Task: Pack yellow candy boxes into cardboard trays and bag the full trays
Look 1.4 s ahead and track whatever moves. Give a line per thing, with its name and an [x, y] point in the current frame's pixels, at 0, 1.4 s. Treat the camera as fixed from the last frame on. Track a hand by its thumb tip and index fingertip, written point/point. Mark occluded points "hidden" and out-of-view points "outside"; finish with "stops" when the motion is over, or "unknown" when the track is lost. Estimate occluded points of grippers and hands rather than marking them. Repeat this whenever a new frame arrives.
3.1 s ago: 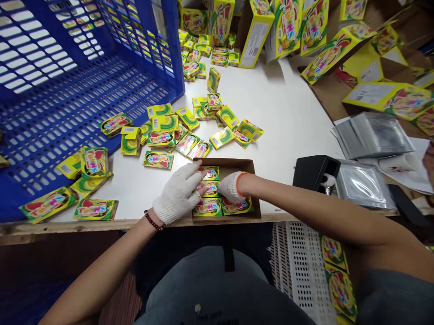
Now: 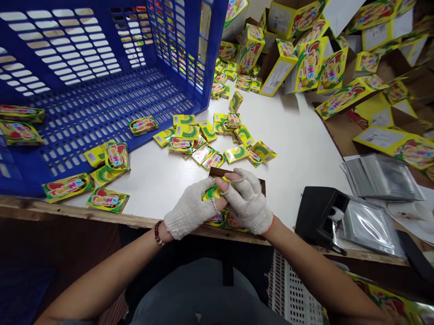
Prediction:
yellow candy box: [214, 192] [236, 187]
left hand: [224, 196]/[224, 188] [179, 152]/[180, 145]
right hand: [225, 193]/[213, 181] [242, 196]/[235, 192]

